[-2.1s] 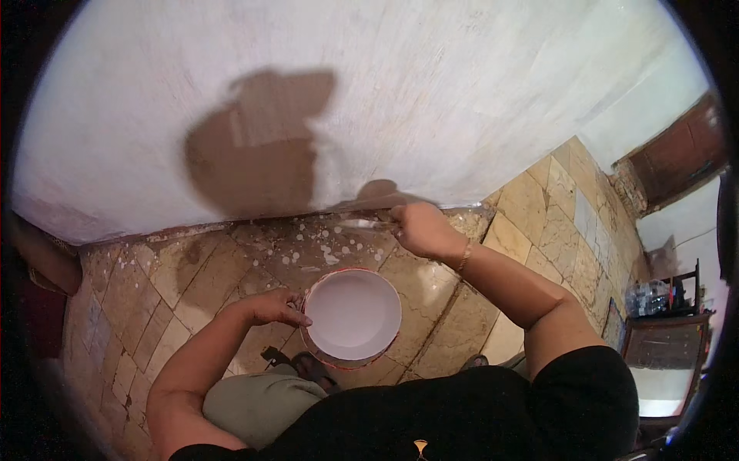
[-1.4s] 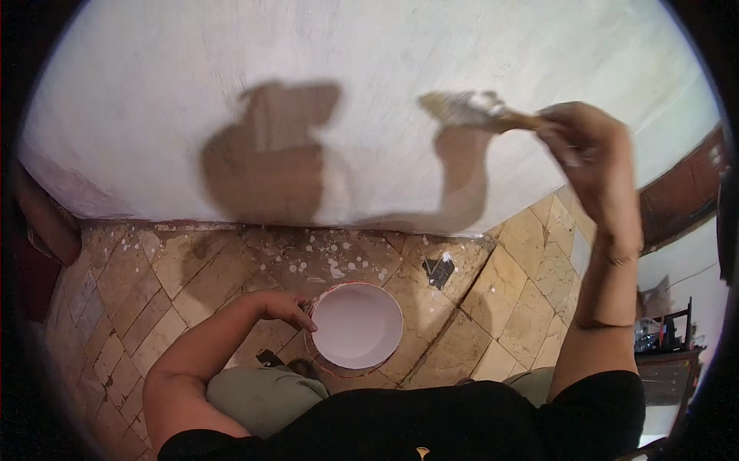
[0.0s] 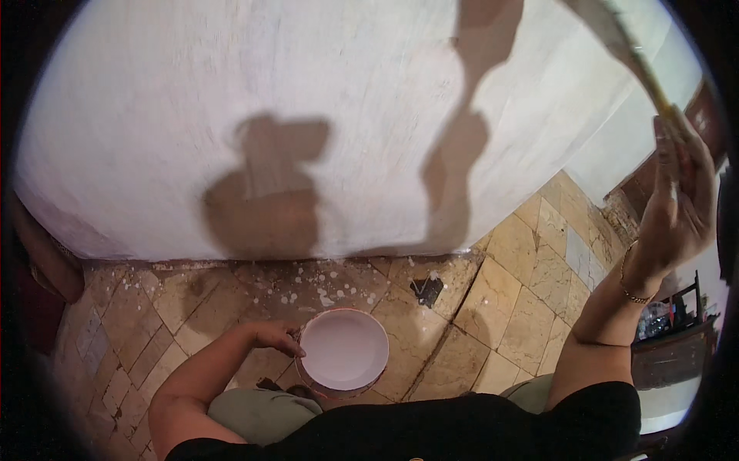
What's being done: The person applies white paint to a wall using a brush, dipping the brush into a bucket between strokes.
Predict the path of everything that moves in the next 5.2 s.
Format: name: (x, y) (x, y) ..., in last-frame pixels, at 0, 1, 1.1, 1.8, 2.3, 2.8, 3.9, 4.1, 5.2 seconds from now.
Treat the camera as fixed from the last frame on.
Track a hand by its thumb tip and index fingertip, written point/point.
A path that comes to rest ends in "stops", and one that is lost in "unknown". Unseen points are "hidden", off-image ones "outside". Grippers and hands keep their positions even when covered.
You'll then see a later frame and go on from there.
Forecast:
red paint bucket: (343, 349) (337, 349) (336, 349) (337, 346) (324, 333) (325, 322) (329, 317) (332, 315) (316, 304)
paint brush: (637, 60) (498, 73) (483, 86) (400, 329) (335, 330) (338, 320) (356, 320) (362, 326) (338, 324)
left hand: (307, 355)/(305, 348) (300, 356)/(299, 349) (300, 357)/(299, 350) (298, 341)/(293, 336) (298, 311)/(294, 312) (298, 297)/(296, 295) (293, 329)/(298, 329) (296, 322)/(299, 319) (279, 301)/(280, 297)
right hand: (666, 136)/(674, 117) (521, 151)/(523, 122) (504, 164)/(502, 138) (425, 340)/(417, 329) (346, 335)/(340, 335) (346, 319)/(343, 313) (377, 340)/(371, 332) (380, 336)/(372, 328) (347, 330)/(348, 321)

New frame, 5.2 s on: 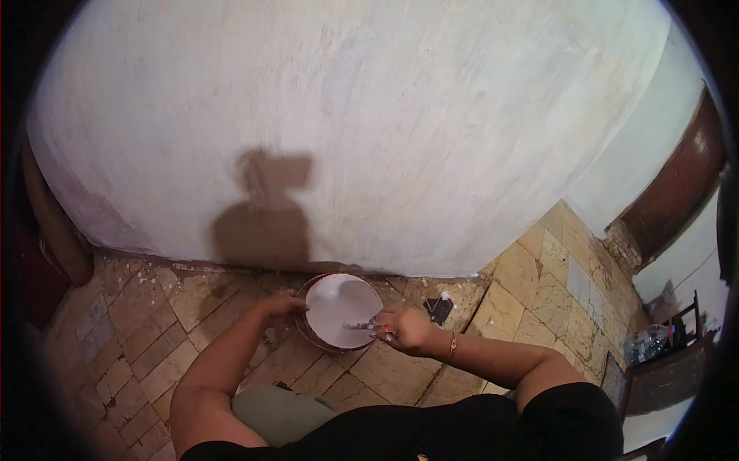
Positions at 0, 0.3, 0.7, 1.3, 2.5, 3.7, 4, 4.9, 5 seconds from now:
paint brush: (368, 327) (368, 320) (374, 317) (377, 293) outside outside (268, 189) (260, 215) (256, 259)
right hand: (376, 333)/(377, 325) (379, 329)/(379, 320) (386, 324)/(388, 317) (415, 272)/(413, 277) outside outside (291, 253)/(270, 233) (270, 213)/(248, 207) (279, 264)/(261, 258)

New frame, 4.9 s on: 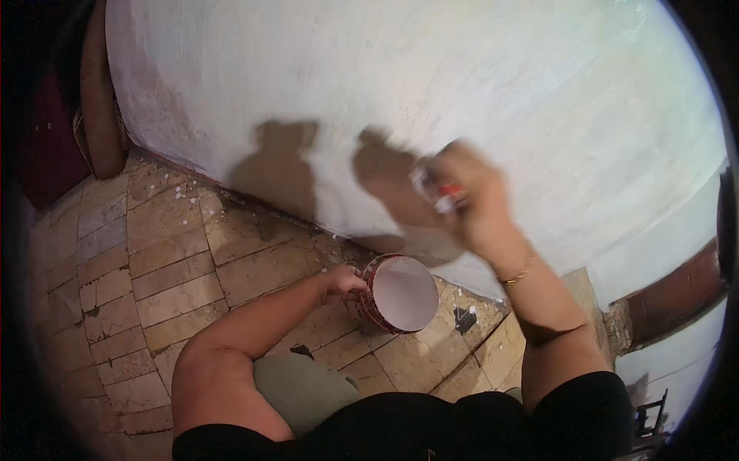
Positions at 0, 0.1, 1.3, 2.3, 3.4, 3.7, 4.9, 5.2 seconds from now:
paint brush: (430, 181) (363, 218) (367, 214) (474, 61) (446, 91) (436, 101) (416, 113) (616, 10)
right hand: (435, 183)/(424, 170) (384, 230)/(370, 218) (368, 264)/(362, 248) (451, 144)/(446, 114) outside (428, 175)/(427, 155) (429, 134)/(430, 119) (641, 5)/(634, 4)

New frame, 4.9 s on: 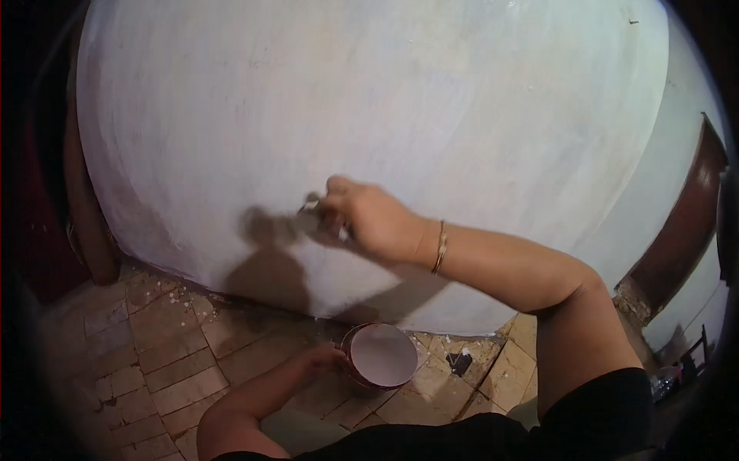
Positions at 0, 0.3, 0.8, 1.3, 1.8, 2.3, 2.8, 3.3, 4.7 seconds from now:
red paint bucket: (380, 356) (380, 357) (376, 357) (377, 357) (376, 357) (377, 357) (377, 357) (376, 358) (325, 379)
paint brush: (320, 216) (459, 40) (503, 54) (481, 122) (458, 185) (436, 237) (496, 145) (386, 311) (348, 329)
left hand: (348, 361)/(353, 358) (344, 360)/(350, 356) (343, 360)/(349, 356) (342, 360)/(349, 357) (340, 362)/(348, 358) (343, 363)/(350, 359) (350, 365)/(349, 364) (350, 367)/(351, 363) (279, 365)/(296, 372)
right hand: (335, 228)/(331, 217) (481, 14)/(476, 18) (503, 100)/(500, 88) (517, 123)/(512, 121) (572, 8)/(571, 5) (451, 271)/(446, 260) (489, 198)/(487, 184) (398, 338)/(389, 328) (358, 345)/(354, 342)

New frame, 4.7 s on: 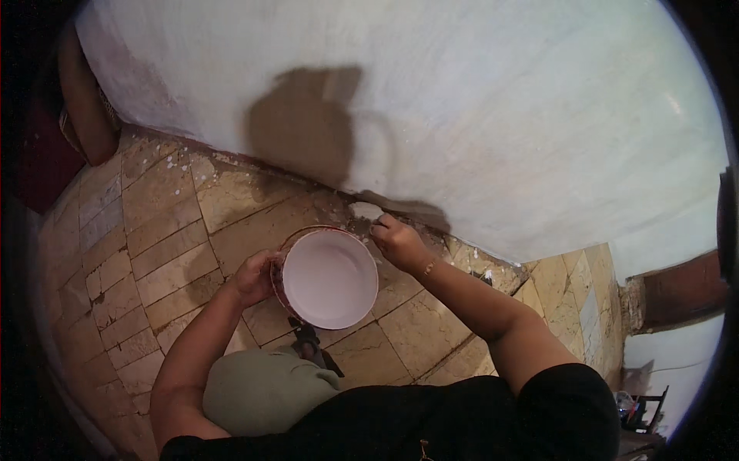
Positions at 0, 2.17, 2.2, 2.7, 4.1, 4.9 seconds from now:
paint brush: (371, 214) (373, 174) (374, 168) (380, 180) (511, 131) (426, 243)
right hand: (379, 237)/(375, 232) (383, 196)/(381, 188) (388, 193)/(384, 183) (393, 192)/(391, 186) (532, 153)/(536, 145) (432, 280)/(424, 268)

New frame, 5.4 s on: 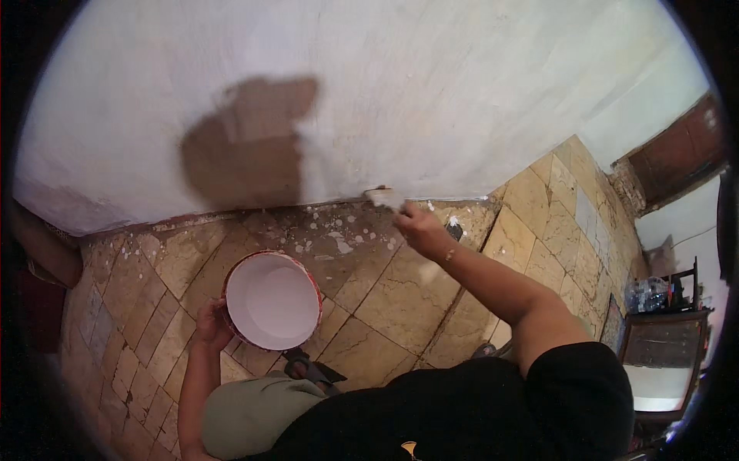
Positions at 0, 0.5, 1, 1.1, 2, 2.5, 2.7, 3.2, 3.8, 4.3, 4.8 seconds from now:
paint brush: (389, 202) (364, 209) (379, 208) (387, 204) (366, 209) (370, 205) (373, 183) (390, 210) (402, 208) (407, 204) (417, 200)
right hand: (403, 228)/(395, 220) (377, 236)/(371, 226) (391, 231)/(387, 225) (397, 222)/(393, 218) (378, 228)/(375, 222) (384, 225)/(380, 218) (392, 198)/(389, 193) (402, 228)/(399, 224) (410, 223)/(410, 218) (422, 221)/(418, 214) (439, 220)/(433, 211)

